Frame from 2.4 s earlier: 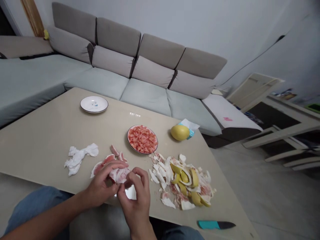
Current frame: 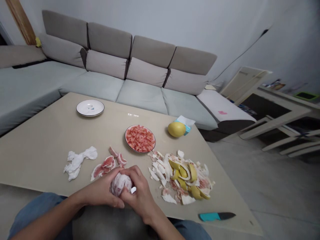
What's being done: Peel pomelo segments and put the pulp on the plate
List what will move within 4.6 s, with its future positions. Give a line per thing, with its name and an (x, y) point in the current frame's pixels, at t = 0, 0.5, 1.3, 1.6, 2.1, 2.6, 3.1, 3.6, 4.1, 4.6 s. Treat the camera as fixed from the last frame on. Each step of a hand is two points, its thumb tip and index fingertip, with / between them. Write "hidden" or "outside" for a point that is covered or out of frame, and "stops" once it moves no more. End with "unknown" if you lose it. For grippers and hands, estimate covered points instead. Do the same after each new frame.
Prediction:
peeled pomelo chunk: (121, 185) (120, 179) (118, 171) (118, 173) (104, 156) (105, 152) (120, 168) (122, 176) (121, 182) (121, 173)
pomelo segment with white pith: hidden hidden hidden hidden (134, 171) (125, 167) hidden hidden hidden hidden
left hand: (122, 206)/(128, 174) (122, 191)/(128, 170) (116, 181)/(119, 158) (114, 174)/(120, 160) (99, 146)/(109, 150) (101, 147)/(104, 141) (120, 178)/(119, 154) (121, 187)/(126, 165) (121, 192)/(128, 169) (123, 182)/(124, 161)
right hand: (127, 189)/(120, 174) (127, 178)/(119, 171) (126, 174)/(126, 163) (124, 173)/(123, 165) (134, 171)/(134, 164) (129, 166)/(127, 161) (125, 174)/(125, 162) (127, 187)/(126, 165) (131, 174)/(127, 174) (123, 183)/(125, 162)

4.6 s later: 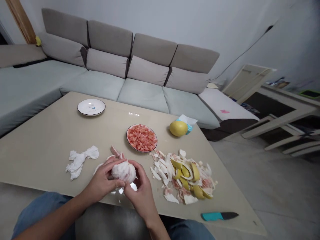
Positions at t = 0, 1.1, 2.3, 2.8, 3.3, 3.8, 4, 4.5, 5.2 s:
peeled pomelo chunk: (123, 173) (122, 175) (120, 173) (123, 174) (120, 182) (107, 157) (111, 155) (115, 159) (125, 178)
pomelo segment with white pith: hidden hidden hidden hidden (133, 180) (144, 166) (138, 163) (132, 169) (132, 164)
left hand: (125, 182)/(126, 161) (126, 178)/(128, 165) (123, 177)/(126, 169) (125, 175)/(127, 174) (121, 172)/(128, 169) (105, 150)/(113, 149) (106, 152)/(113, 145) (117, 160)/(120, 151) (123, 186)/(132, 164)
right hand: (126, 183)/(127, 162) (125, 185)/(124, 165) (124, 182)/(120, 169) (125, 178)/(122, 174) (131, 172)/(125, 169) (144, 160)/(140, 158) (136, 163)/(136, 157) (135, 171)/(132, 164) (128, 187)/(125, 168)

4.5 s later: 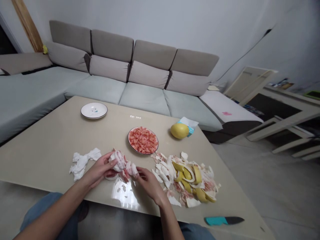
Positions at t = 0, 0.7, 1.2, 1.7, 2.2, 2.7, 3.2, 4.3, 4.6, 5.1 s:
peeled pomelo chunk: (118, 161) (127, 179) (127, 179) (128, 179) (126, 181) (128, 177) (124, 172) (126, 180) (125, 180) (128, 177)
left hand: (119, 161)/(122, 152) (125, 187)/(133, 166) (125, 186)/(134, 167) (124, 185)/(134, 169) (126, 187)/(135, 168) (127, 184)/(132, 165) (127, 171)/(131, 167) (128, 179)/(134, 175) (126, 182)/(133, 176) (128, 182)/(133, 177)
right hand: (137, 173)/(134, 166) (130, 188)/(127, 169) (130, 186)/(127, 171) (130, 185)/(127, 172) (132, 176)/(128, 173) (130, 184)/(128, 168) (129, 184)/(124, 166) (128, 187)/(124, 178) (127, 187)/(124, 176) (130, 182)/(125, 173)

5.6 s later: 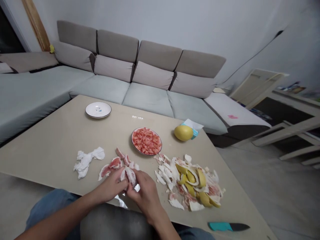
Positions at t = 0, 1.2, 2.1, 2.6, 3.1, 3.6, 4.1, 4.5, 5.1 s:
peeled pomelo chunk: (129, 176) (133, 177) (145, 180) (136, 182) (134, 188) (136, 175) (116, 183) (132, 173) (131, 176)
red pomelo pulp piece: hidden hidden (114, 160) (108, 148) (108, 155) (108, 156) stops
left hand: (128, 181)/(135, 173) (132, 178)/(134, 168) (116, 153)/(123, 152) (114, 149)/(113, 147) (112, 153)/(112, 151) (120, 157)/(123, 163) (118, 175)/(127, 173) (134, 171)/(135, 159) (135, 179)/(137, 175)
right hand: (131, 184)/(127, 171) (137, 174)/(135, 169) (147, 173)/(143, 169) (139, 175)/(134, 172) (136, 179)/(132, 177) (131, 177)/(133, 172) (131, 186)/(129, 176) (135, 172)/(134, 170) (138, 177)/(137, 180)

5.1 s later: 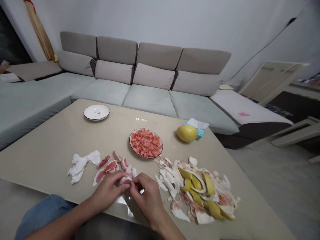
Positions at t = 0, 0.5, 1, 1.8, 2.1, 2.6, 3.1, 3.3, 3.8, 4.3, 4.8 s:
peeled pomelo chunk: (125, 181) (122, 176) (120, 172) (126, 188) (125, 238) outside (148, 206) (143, 187) (145, 183) (130, 172) (141, 180)
left hand: (129, 184)/(132, 181) (122, 173)/(122, 170) (120, 170)/(120, 163) (126, 190)/(128, 177) outside/(128, 217) outside (151, 193)/(152, 189) (145, 179)/(140, 170) (149, 183)/(143, 175) (130, 173)/(128, 164) (146, 178)/(139, 169)
right hand: (132, 182)/(130, 186) (139, 173)/(140, 180) (148, 173)/(145, 174) (141, 194)/(135, 189) outside outside (153, 224)/(150, 230) (157, 201)/(153, 202) (165, 198)/(162, 199) (157, 191)/(154, 192) (165, 180)/(158, 176)

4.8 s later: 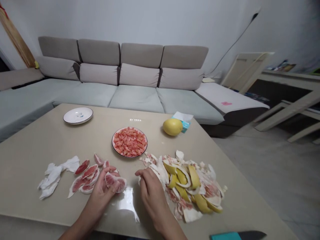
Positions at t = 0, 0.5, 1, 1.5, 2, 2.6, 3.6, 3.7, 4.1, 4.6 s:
peeled pomelo chunk: (115, 183) (120, 185) (122, 184) (122, 189) (125, 183) (128, 187) (122, 186) (123, 186) (126, 184) (123, 184)
left hand: (120, 180)/(115, 170) (125, 187)/(120, 174) (124, 180)/(125, 166) (124, 180)/(128, 176) (126, 178)/(128, 170) (127, 183)/(131, 176) (123, 181)/(130, 177) (124, 183)/(130, 179) (124, 176)/(129, 176) (128, 190)/(129, 176)
right hand: (144, 178)/(136, 176) (132, 190)/(127, 192) (135, 194)/(131, 198) (148, 181)/(146, 183) (136, 183)/(131, 182) (140, 186)/(136, 189) (151, 174)/(146, 173) (145, 176)/(140, 174) (139, 185)/(136, 192) (155, 175)/(151, 177)

